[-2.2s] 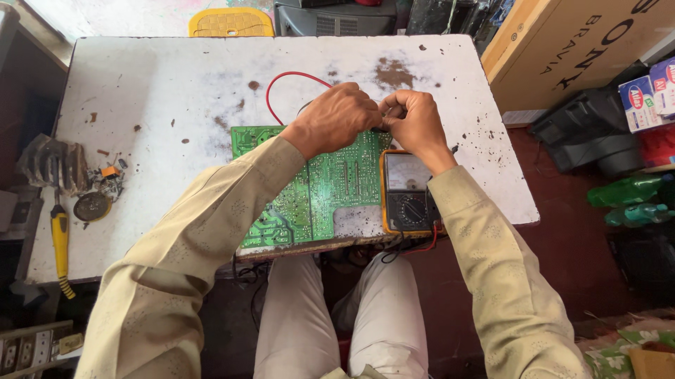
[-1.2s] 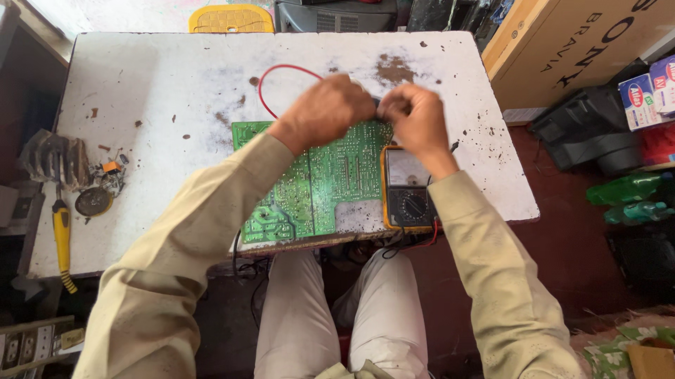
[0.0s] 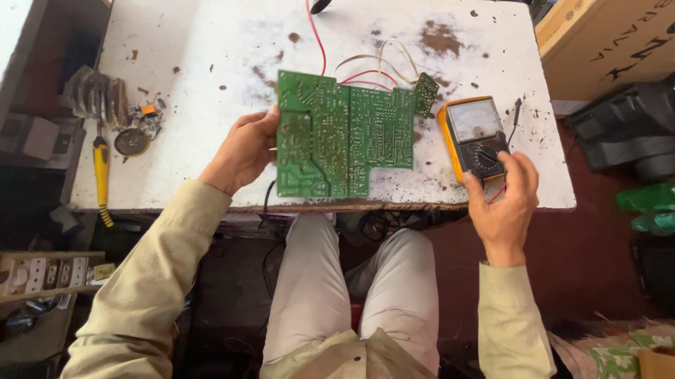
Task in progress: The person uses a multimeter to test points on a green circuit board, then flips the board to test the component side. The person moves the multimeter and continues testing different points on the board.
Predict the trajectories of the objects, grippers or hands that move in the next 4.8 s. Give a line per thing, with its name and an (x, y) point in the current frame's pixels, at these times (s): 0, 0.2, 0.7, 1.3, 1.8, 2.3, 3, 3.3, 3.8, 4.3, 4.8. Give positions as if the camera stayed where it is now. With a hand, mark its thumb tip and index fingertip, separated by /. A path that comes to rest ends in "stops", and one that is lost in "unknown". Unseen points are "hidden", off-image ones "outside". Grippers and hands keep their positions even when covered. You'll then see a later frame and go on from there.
green and orange circuit board: (343, 135) (323, 116) (343, 138) (349, 168) (337, 173) (335, 158) stops
black test probe: (517, 112) (517, 112) (517, 112) (517, 112) (517, 112) (517, 112) (517, 112) (517, 112) (517, 112) (533, 109) (428, 217)
left hand: (274, 106)/(293, 117) (273, 82)/(274, 86) (360, 192)/(370, 172) (400, 225)/(406, 202) (353, 251)/(331, 215) (352, 212)/(332, 195) (342, 248)/(332, 231) (335, 250)/(322, 239) (337, 236)/(345, 231) (343, 282)/(351, 270) (408, 266)/(423, 245)
right hand: (467, 179)/(502, 155) (471, 186)/(486, 172) (467, 198)/(477, 185) (425, 204)/(429, 188) (406, 156)/(411, 141) (447, 190)/(450, 187) (451, 228)/(457, 226) (435, 224)/(444, 219) (501, 215)/(505, 216) (536, 128)/(532, 135) (420, 291)/(423, 288)

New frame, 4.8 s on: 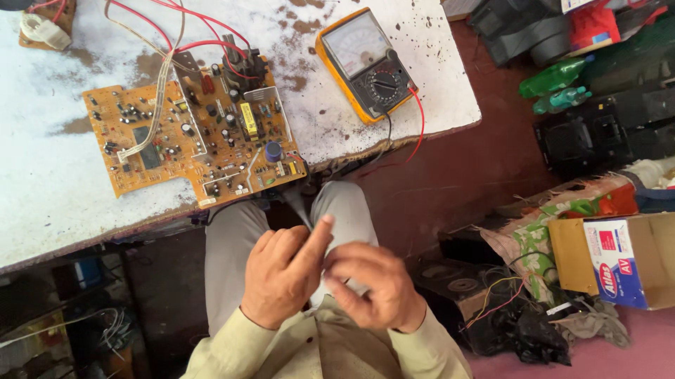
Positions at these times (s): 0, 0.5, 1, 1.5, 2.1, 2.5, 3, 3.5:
black test probe: (299, 208) (171, 238) (143, 218) (157, 197) (184, 186) (187, 184) stops
red test probe: hidden hidden hidden (477, 195) (292, 151) (253, 161) (242, 158) (248, 157)
left hand: (320, 245)/(325, 221) (164, 269)/(182, 237) (149, 220)/(151, 205) (168, 203)/(165, 184) (197, 185)/(196, 174) (201, 185)/(200, 173) stops
right hand: (333, 274)/(335, 269) (383, 159)/(394, 149) (380, 215)/(386, 219) (479, 204)/(470, 201) (310, 169)/(313, 159) (257, 165)/(262, 158) (239, 154)/(247, 150) (240, 155)/(246, 151)

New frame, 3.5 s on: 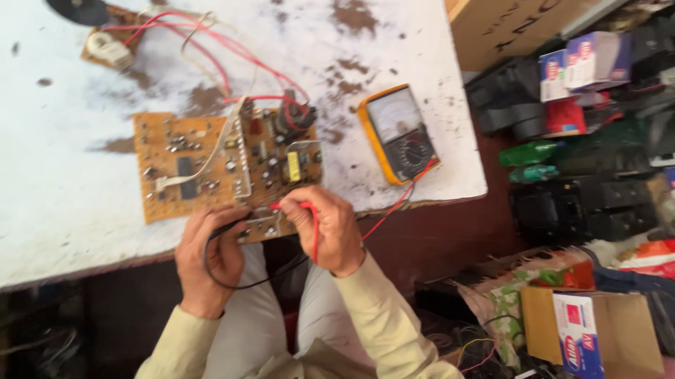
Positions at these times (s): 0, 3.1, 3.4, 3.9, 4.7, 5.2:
red test probe: (291, 205) hidden (437, 129) (441, 141) (393, 188) (293, 207)
left hand: (231, 223)/(242, 210) (237, 238)/(239, 211) (232, 224)/(238, 212) (236, 216)/(240, 212) stops
right hand: (285, 203)/(290, 199) (408, 153)/(417, 123) (415, 154)/(420, 155) (407, 163)/(417, 151) (383, 212)/(389, 185) (288, 202)/(288, 199)

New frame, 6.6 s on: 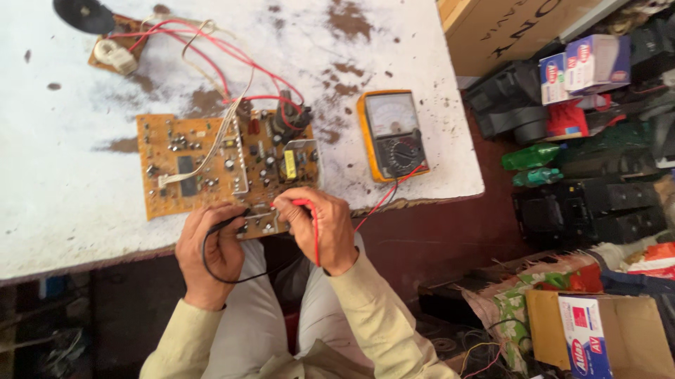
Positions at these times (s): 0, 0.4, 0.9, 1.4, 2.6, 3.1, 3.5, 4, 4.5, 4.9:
black test probe: (228, 220) (231, 220) (232, 221) (232, 220) (228, 222) (218, 233) (222, 226) (230, 211) (233, 213) (245, 212)
red test probe: (292, 202) (289, 202) (288, 203) (288, 203) (290, 203) (321, 193) (299, 201) (292, 195) (285, 194) (286, 194)
left hand: (232, 218)/(240, 207) (233, 219)/(239, 209) (234, 218)/(238, 210) (234, 217)/(239, 210) (234, 218)/(241, 207) (226, 225)/(225, 219) (231, 219)/(231, 208) (231, 215)/(238, 201) (237, 213)/(240, 201) (246, 214)/(246, 200)
right hand: (279, 200)/(280, 198) (282, 199)/(281, 196) (283, 199)/(282, 196) (284, 199)/(283, 197) (280, 200)/(281, 198) (340, 198)/(332, 190) (305, 202)/(303, 195) (295, 194)/(292, 190) (278, 193)/(280, 189) (277, 192)/(280, 188)

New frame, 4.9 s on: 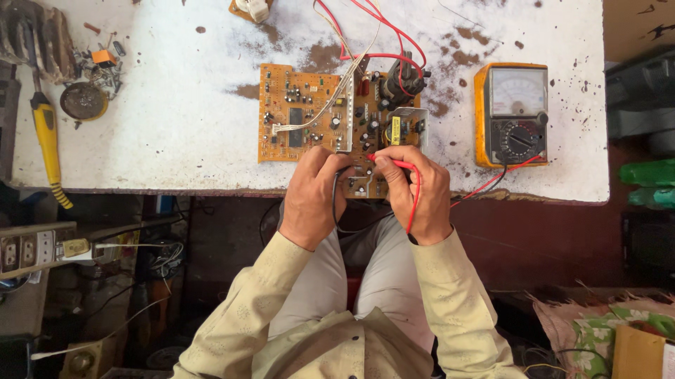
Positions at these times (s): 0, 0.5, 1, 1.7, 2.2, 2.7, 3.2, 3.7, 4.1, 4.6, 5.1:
black test probe: (344, 171) (339, 170) (333, 170) (334, 170) (340, 169) (342, 170) (336, 170) (304, 193) (296, 195) (293, 186) (293, 188)
red test probe: (387, 160) (386, 162) (389, 161) (388, 162) (392, 162) (384, 162) (403, 154) (441, 188) (429, 198) (416, 191) (442, 185)
left hand: (344, 173)/(348, 160) (337, 174)/(346, 159) (329, 178)/(345, 160) (333, 172)/(342, 160) (339, 179)/(345, 161) (341, 174)/(344, 163) (336, 174)/(342, 161) (309, 192)/(308, 183) (303, 191)/(300, 185) (297, 184)/(294, 175) (303, 186)/(297, 179)
right hand: (379, 156)/(382, 153) (374, 157)/(378, 156) (373, 158)/(378, 154) (372, 158)/(377, 154) (375, 159)/(375, 157) (375, 157)/(378, 157) (409, 155)/(405, 148) (454, 193)/(449, 185) (440, 203)/(437, 195) (423, 198)/(423, 191) (451, 199)/(450, 186)

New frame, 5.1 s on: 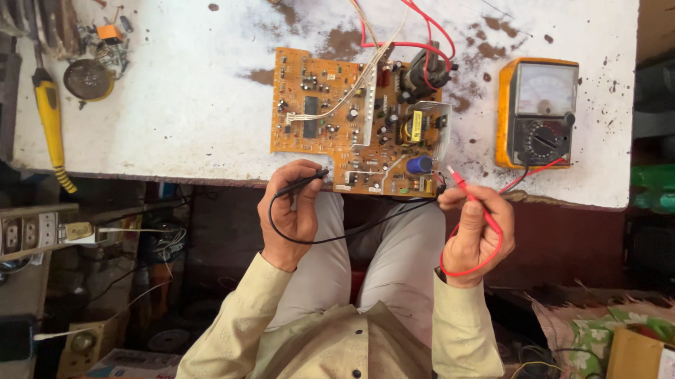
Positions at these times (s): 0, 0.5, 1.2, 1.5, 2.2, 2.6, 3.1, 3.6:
green and orange circuit board: (362, 116) (365, 117) (358, 146) (356, 145) (357, 138) stops
black test probe: (307, 181) (335, 194) (328, 223) (354, 241) (325, 206) (326, 227) (427, 262) (508, 225)
red test probe: (463, 185) (460, 179) (459, 200) (444, 204) (429, 183) (454, 192) (428, 237) hidden
left hand: (317, 180)/(312, 172) (337, 194)/(334, 187) (335, 219)/(333, 211) (356, 239)/(356, 228) (333, 205)/(327, 197) (334, 227)/(331, 220) (402, 275)/(410, 262) (354, 240)/(362, 225)
right hand: (472, 200)/(470, 187) (457, 191)/(459, 172) (467, 211)/(467, 195) (456, 211)/(452, 200) (424, 199)/(422, 189) (445, 207)/(448, 197) (417, 276)/(422, 248) (505, 234)/(514, 221)

